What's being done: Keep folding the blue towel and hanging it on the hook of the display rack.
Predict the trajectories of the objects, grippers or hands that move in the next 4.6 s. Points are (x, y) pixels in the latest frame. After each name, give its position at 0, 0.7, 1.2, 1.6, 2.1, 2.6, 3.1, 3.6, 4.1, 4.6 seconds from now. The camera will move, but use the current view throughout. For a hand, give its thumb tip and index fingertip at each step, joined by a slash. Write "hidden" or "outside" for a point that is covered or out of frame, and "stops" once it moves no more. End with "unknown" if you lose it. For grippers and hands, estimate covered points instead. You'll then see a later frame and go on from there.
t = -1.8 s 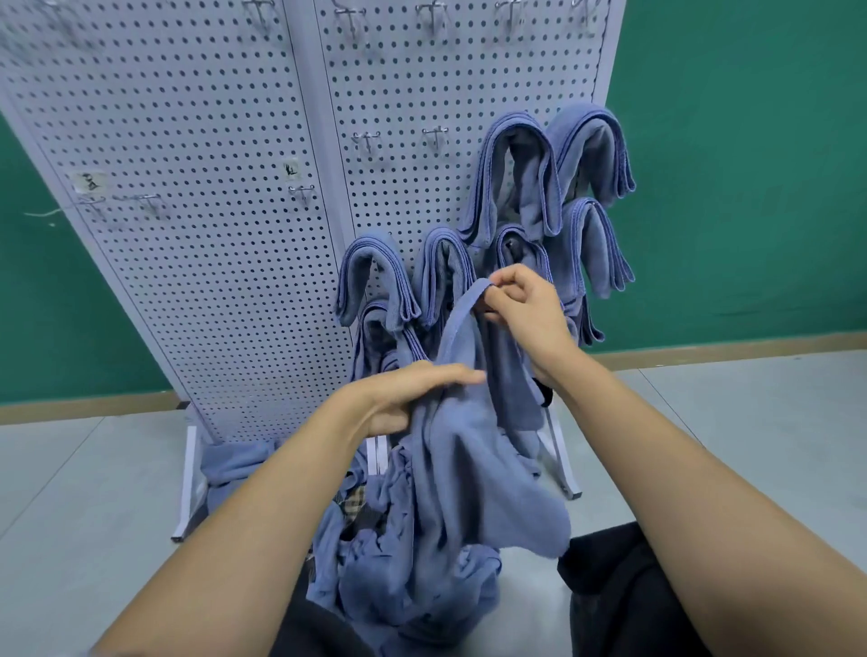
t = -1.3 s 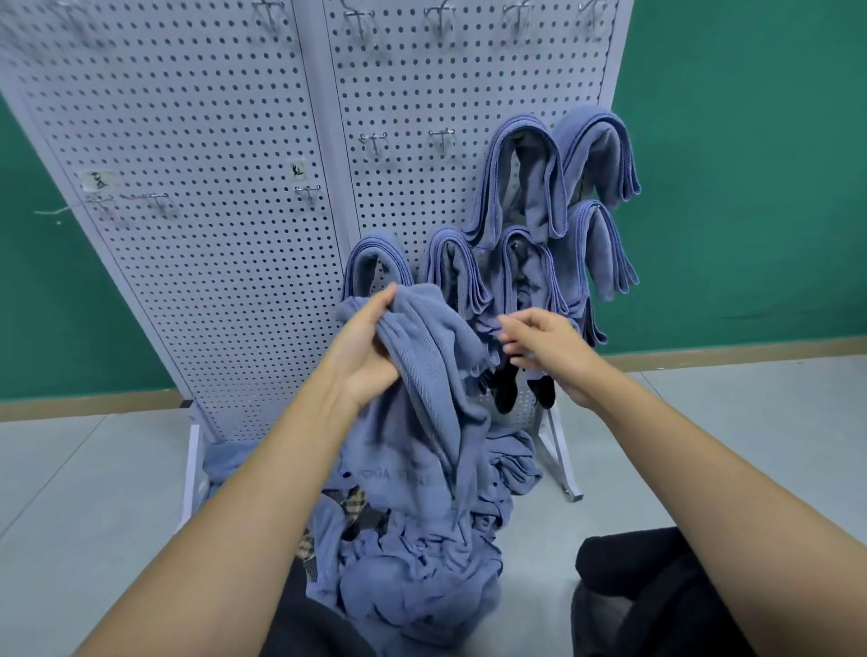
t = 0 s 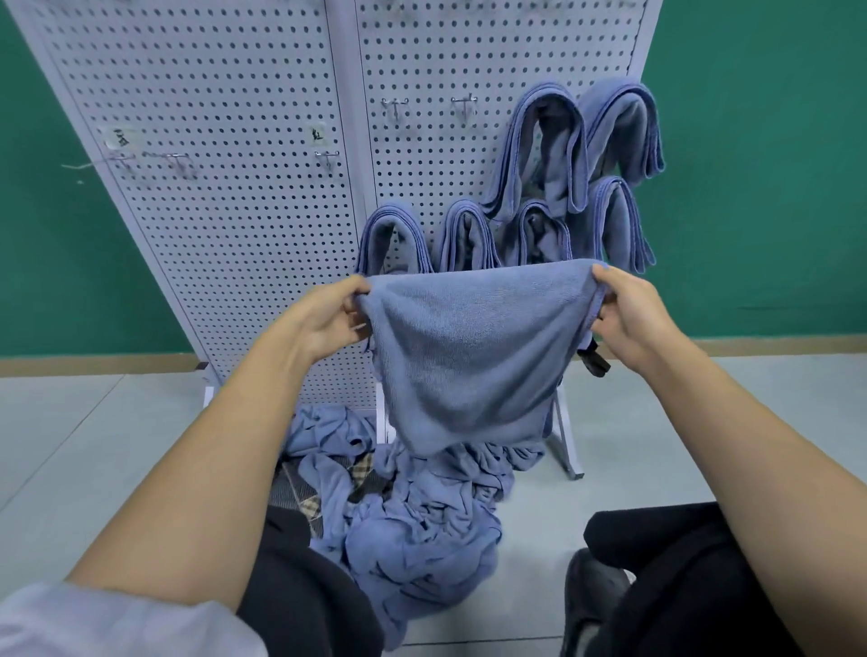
blue towel: (477, 350) (471, 368) (460, 366) (455, 383) (460, 373) (473, 377) (467, 398) (459, 376) (480, 353) (485, 360)
left hand: (376, 289)/(372, 291) (364, 284)/(347, 278) (352, 295)/(355, 277) (346, 296)/(348, 283) (346, 301)/(349, 297) (374, 292)/(372, 300) (470, 289)/(467, 289) (460, 278)/(468, 276) (423, 268)/(431, 262) (490, 260)/(502, 253)
right hand: (587, 271)/(573, 272) (590, 283)/(601, 278) (577, 304)/(569, 288) (571, 303)/(567, 287) (587, 309)/(581, 300) (572, 283)/(584, 296) (480, 294)/(487, 292) (512, 310)/(513, 284) (513, 268)/(516, 270) (502, 288)/(509, 281)

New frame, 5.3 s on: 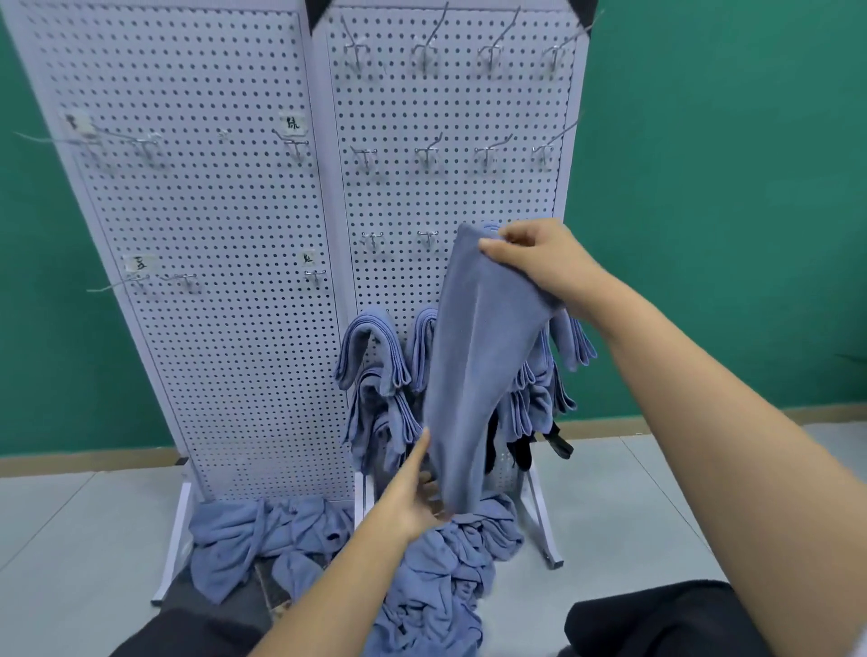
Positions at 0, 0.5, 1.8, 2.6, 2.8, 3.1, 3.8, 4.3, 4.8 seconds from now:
blue towel: (477, 355) (444, 394) (406, 399) (454, 361) (467, 367) (454, 302) (445, 302) (441, 214) (430, 250)
left hand: (436, 430)/(458, 461) (343, 389)/(348, 401) (298, 387)/(293, 394) (374, 365)/(376, 352) (472, 340)/(434, 318) (425, 339)/(427, 314) (434, 292)/(437, 274) (420, 211)/(424, 189) (422, 254)/(413, 227)
right hand: (480, 242)/(503, 267) (545, 341)/(529, 360) (512, 377)/(516, 384) (450, 264)/(446, 255) (449, 253)/(452, 248) (524, 235)/(522, 229) (458, 296)/(452, 282) (469, 209)/(459, 194) (446, 263)/(446, 245)

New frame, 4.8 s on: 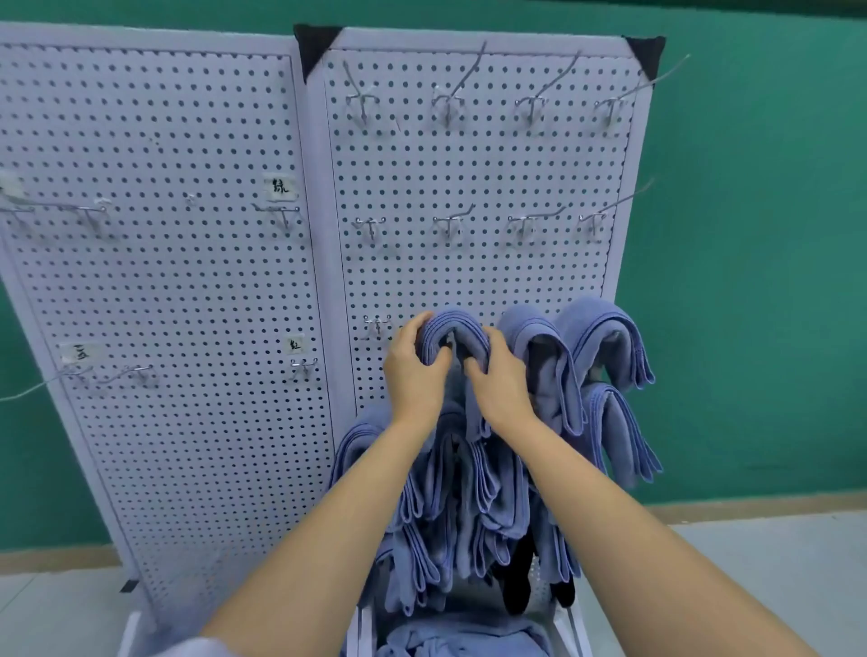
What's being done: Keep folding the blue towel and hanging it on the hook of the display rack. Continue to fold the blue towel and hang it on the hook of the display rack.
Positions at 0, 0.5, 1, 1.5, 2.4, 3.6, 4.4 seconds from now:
blue towel: (454, 345) (455, 358) (454, 374) stops
left hand: (442, 348)/(431, 314) (428, 396)/(420, 365) (421, 479)/(408, 451) outside outside (472, 604)/(482, 612) (463, 584)/(471, 623)
right hand: (473, 360)/(472, 335) (492, 404)/(492, 403) (500, 508)/(502, 474) outside outside/(471, 649) (509, 582)/(511, 592) (548, 577)/(530, 574)

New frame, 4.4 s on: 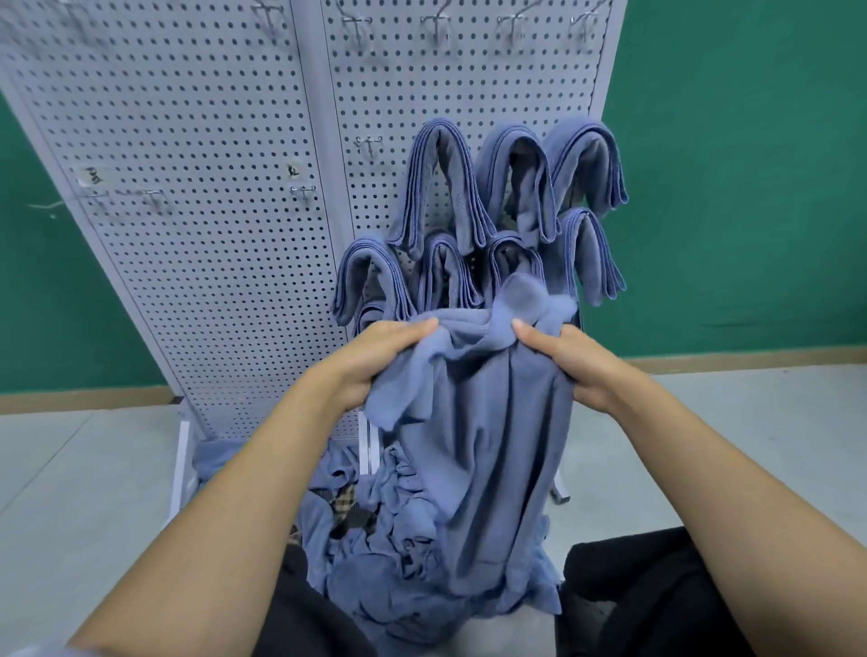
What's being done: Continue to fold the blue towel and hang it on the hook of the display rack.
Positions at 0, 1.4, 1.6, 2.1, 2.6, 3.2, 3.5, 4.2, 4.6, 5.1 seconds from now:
blue towel: (481, 420) (456, 425) (467, 421) (451, 404) (445, 408) (439, 413) (438, 422) (431, 407) (433, 395) (439, 423)
left hand: (442, 322)/(448, 348) (431, 346)/(413, 330) (414, 350)/(408, 367) (333, 327)/(346, 331) (327, 313)/(333, 307) (308, 329)/(317, 327) (321, 327)/(321, 325) (309, 336)/(310, 343) (312, 313)/(318, 321) (432, 320)/(429, 317)
right hand: (510, 321)/(498, 330) (484, 329)/(463, 333) (498, 318)/(481, 321) (550, 312)/(545, 325) (544, 324)/(536, 311) (549, 333)/(559, 333) (553, 328)/(555, 329) (549, 334)/(548, 336) (542, 302)/(543, 314) (441, 324)/(447, 324)

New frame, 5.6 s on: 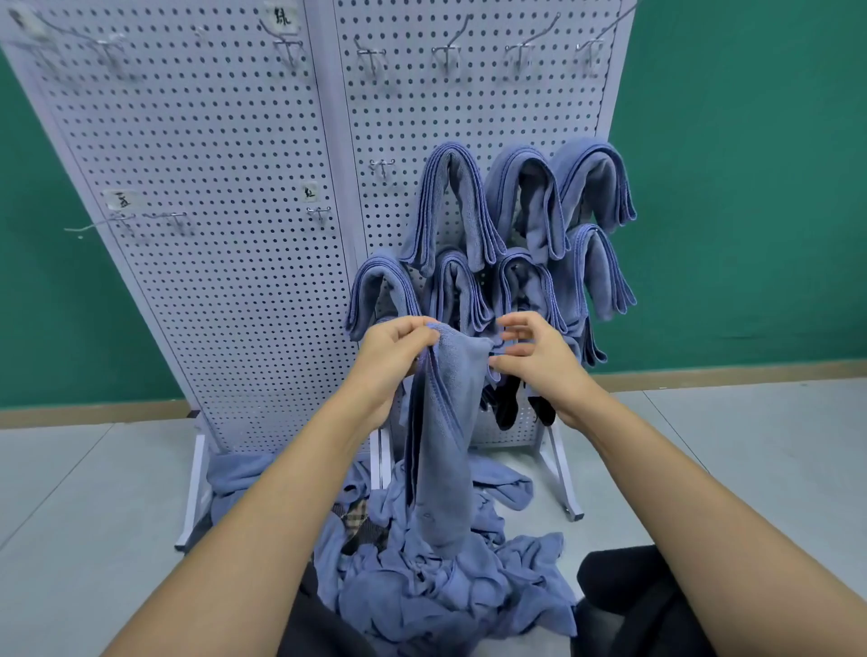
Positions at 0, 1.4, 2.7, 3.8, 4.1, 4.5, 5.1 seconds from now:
blue towel: (447, 427) (531, 389) (442, 394) (437, 362) (466, 350) (526, 326) (473, 260)
left hand: (436, 335)/(449, 331) (445, 323)/(438, 318) (317, 374)/(327, 385) (332, 360)/(294, 361) (350, 395)/(338, 384) (416, 368)/(419, 357) (435, 299)/(435, 273)
right hand: (488, 360)/(493, 326) (487, 252)/(509, 268) (556, 357)/(547, 361) (549, 341)/(564, 329) (574, 303)/(575, 285) (513, 222)/(507, 211) (581, 187)/(579, 175)

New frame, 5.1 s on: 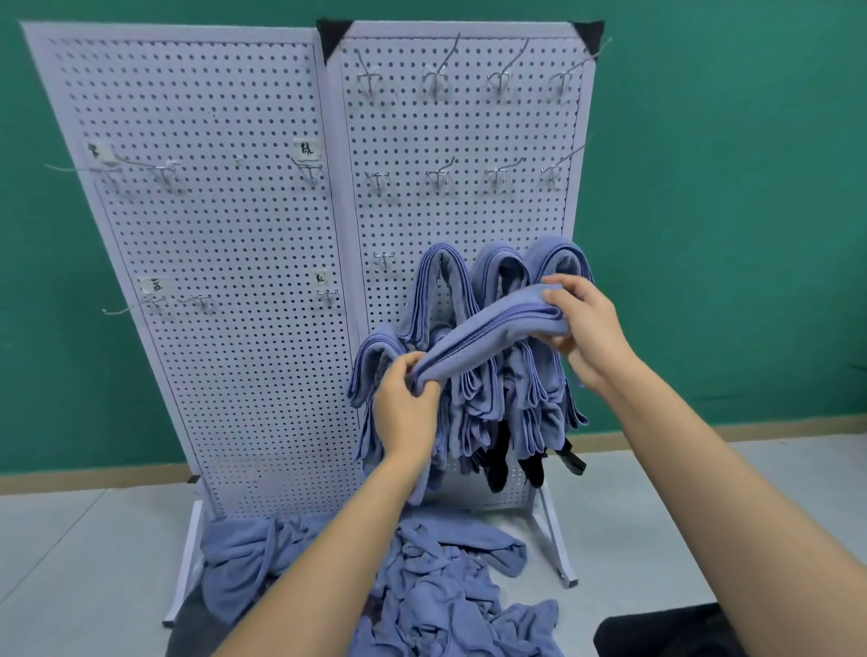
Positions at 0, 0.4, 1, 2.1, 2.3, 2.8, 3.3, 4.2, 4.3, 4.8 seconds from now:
blue towel: (461, 348) (443, 377) (404, 312) (374, 279) (375, 292) (378, 292) (378, 292) hidden hidden hidden
blue towel: hidden hidden hidden hidden hidden hidden hidden (461, 630) (465, 636) (469, 549)
left hand: (429, 378)/(430, 356) (420, 348)/(414, 338) (378, 307)/(386, 294) (372, 296)/(359, 288) (360, 303)/(358, 294) (366, 323)/(352, 307) (412, 463)/(409, 452) (453, 651)/(449, 650) outside (412, 550)/(413, 556)
right hand: (545, 292)/(542, 283) (481, 358)/(477, 334) (428, 299)/(423, 280) (386, 302)/(406, 273) (395, 305)/(403, 294) (402, 327)/(412, 309) (466, 467)/(467, 458) (479, 656)/(488, 623) (490, 649)/(490, 635) (513, 518)/(513, 531)

